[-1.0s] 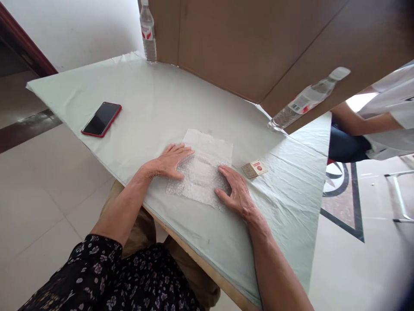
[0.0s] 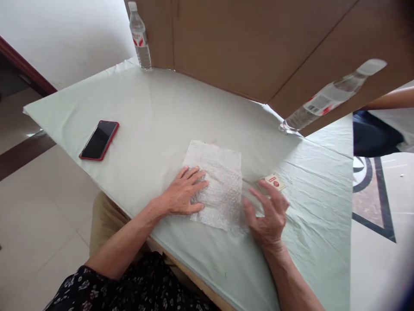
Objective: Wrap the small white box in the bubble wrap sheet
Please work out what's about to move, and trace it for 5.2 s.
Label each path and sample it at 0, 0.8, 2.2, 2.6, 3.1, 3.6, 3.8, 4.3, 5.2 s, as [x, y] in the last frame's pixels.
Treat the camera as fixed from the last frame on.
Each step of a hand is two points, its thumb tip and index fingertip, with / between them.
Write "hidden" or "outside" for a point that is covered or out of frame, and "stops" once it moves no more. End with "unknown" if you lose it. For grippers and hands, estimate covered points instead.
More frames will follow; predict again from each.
small white box with red logo: [272, 183] [218, 184] [208, 184] [209, 188] [211, 186] [211, 186] [211, 188] [210, 190] [202, 190]
bubble wrap sheet: [215, 185] [215, 185] [215, 185] [210, 180] [212, 171] [211, 170] [212, 171] [209, 172] [208, 171]
left hand: [201, 206]/[207, 185] [187, 181]/[198, 167] [184, 223]/[199, 206] [196, 201]/[197, 202] [199, 181]/[199, 185] [210, 186]/[203, 186] [209, 186]/[203, 188] [207, 187]/[202, 187] [191, 185]/[194, 174]
right hand: [245, 198]/[249, 189] [217, 191]/[219, 170] [211, 195]/[210, 172] [221, 194]/[215, 174] [221, 186]/[223, 188] [221, 186]/[223, 188] [221, 187]/[222, 189] [221, 187]/[223, 189] [210, 199]/[202, 192]

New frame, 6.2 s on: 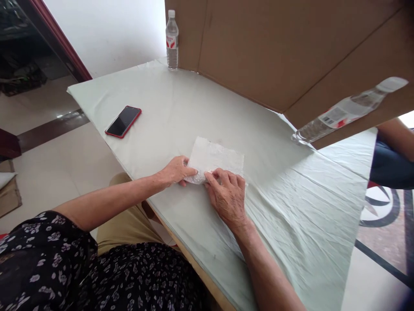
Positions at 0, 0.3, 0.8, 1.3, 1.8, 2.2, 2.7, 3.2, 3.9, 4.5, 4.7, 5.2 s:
bubble wrap sheet: [215, 162] [218, 163] [221, 163] [224, 163] [225, 170] [227, 168] [222, 164] [218, 162] [220, 166] [219, 165] [219, 165] [222, 164]
left hand: [197, 172]/[194, 166] [198, 172]/[196, 171] [205, 170]/[203, 168] [210, 178]/[214, 176] [210, 179]/[213, 179] [211, 180]/[213, 182] [212, 181]/[221, 164] [215, 175]/[210, 174] [213, 177]/[211, 176] [212, 177]/[221, 176] [212, 176]/[220, 176] [212, 176]/[217, 172]
right hand: [209, 181]/[205, 174] [210, 181]/[206, 175] [209, 182]/[208, 172] [220, 184]/[215, 184] [232, 182]/[248, 174] [226, 174]/[242, 161] [220, 179]/[225, 162] [218, 180]/[220, 159] [227, 161]/[233, 158] [221, 158]/[225, 160] [219, 155]/[222, 157] [217, 158]/[218, 160]

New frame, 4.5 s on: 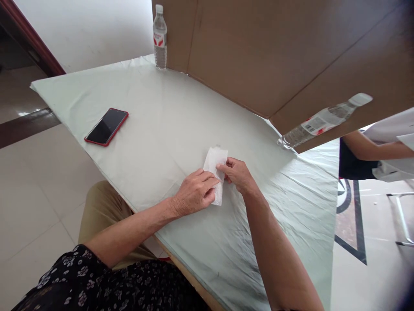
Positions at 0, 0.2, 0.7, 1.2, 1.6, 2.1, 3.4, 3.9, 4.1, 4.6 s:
bubble wrap sheet: [215, 173] [215, 173] [219, 173] [218, 194] [213, 194] [212, 183] [209, 181] [208, 185] [208, 183] [204, 180]
left hand: [210, 187]/[218, 185] [210, 187]/[218, 185] [209, 186]/[214, 181] [205, 187]/[209, 183] [200, 194]/[211, 182] [209, 191]/[215, 174] [206, 186]/[213, 179] [204, 187]/[213, 180] [204, 186]/[212, 182] [203, 172]/[207, 170]
right hand: [217, 166]/[221, 168] [215, 163]/[218, 165] [215, 169]/[216, 170] [218, 198]/[210, 186] [215, 194]/[208, 183] [216, 181]/[210, 181] [211, 186]/[215, 168] [220, 176]/[220, 162] [214, 165]/[216, 157] [213, 172]/[210, 172]

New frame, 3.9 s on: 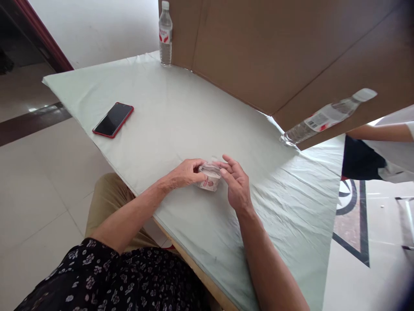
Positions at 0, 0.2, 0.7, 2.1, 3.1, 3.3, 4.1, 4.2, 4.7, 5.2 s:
small white box with red logo: [208, 181] [207, 180] [205, 172] [206, 168] [208, 174] [209, 174] [211, 173] [211, 173] [211, 173] [216, 178]
left hand: [205, 178]/[213, 172] [205, 177]/[212, 174] [205, 164]/[208, 163] [199, 161]/[202, 149] [207, 172]/[211, 155] [206, 173]/[209, 153] [202, 182]/[209, 155] [203, 181]/[210, 155] [204, 181]/[215, 156] [210, 185]/[216, 159]
right hand: [221, 167]/[221, 155] [215, 157]/[217, 150] [214, 164]/[211, 164] [204, 179]/[217, 155] [207, 182]/[212, 162] [207, 182]/[213, 161] [208, 182]/[214, 161] [208, 183]/[215, 161] [214, 177]/[214, 173] [225, 174]/[222, 173]

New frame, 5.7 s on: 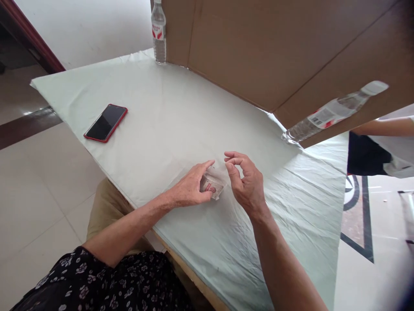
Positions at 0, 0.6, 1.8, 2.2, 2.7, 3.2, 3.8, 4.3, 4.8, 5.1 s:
small white box with red logo: [210, 186] [208, 182] [207, 178] stops
bubble wrap sheet: [213, 181] [214, 170] [208, 175] [213, 173] [214, 170] [211, 163] [208, 163] [206, 174] [207, 177] [201, 178]
left hand: [212, 192]/[215, 161] [212, 184]/[209, 159] [203, 169]/[207, 156] [205, 169]/[204, 155] [190, 166]/[192, 167] [181, 157]/[183, 154] [190, 175]/[198, 153] [197, 210]/[207, 202] [201, 195]/[207, 165] [196, 204]/[201, 168]
right hand: [228, 163]/[224, 166] [225, 136]/[222, 142] [220, 165]/[222, 166] [226, 166]/[225, 166] [230, 165]/[230, 165] [238, 164]/[242, 159] [233, 164]/[224, 167] [233, 162]/[228, 165] [228, 167]/[225, 165] [203, 186]/[202, 168]

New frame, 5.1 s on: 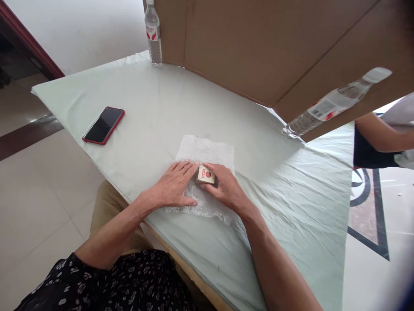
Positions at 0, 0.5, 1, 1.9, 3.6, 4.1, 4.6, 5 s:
small white box with red logo: [206, 175] [254, 180] [254, 182] [253, 181] [198, 174] stops
left hand: [195, 202]/[200, 166] [191, 191]/[197, 162] [188, 197]/[195, 162] [183, 181]/[191, 157] [175, 166]/[186, 155] [175, 166]/[186, 156] [173, 168]/[187, 156] [178, 188]/[187, 180]
right hand: [201, 184]/[200, 165] [247, 183]/[254, 168] [203, 205]/[211, 172] [247, 185]/[252, 171] unknown

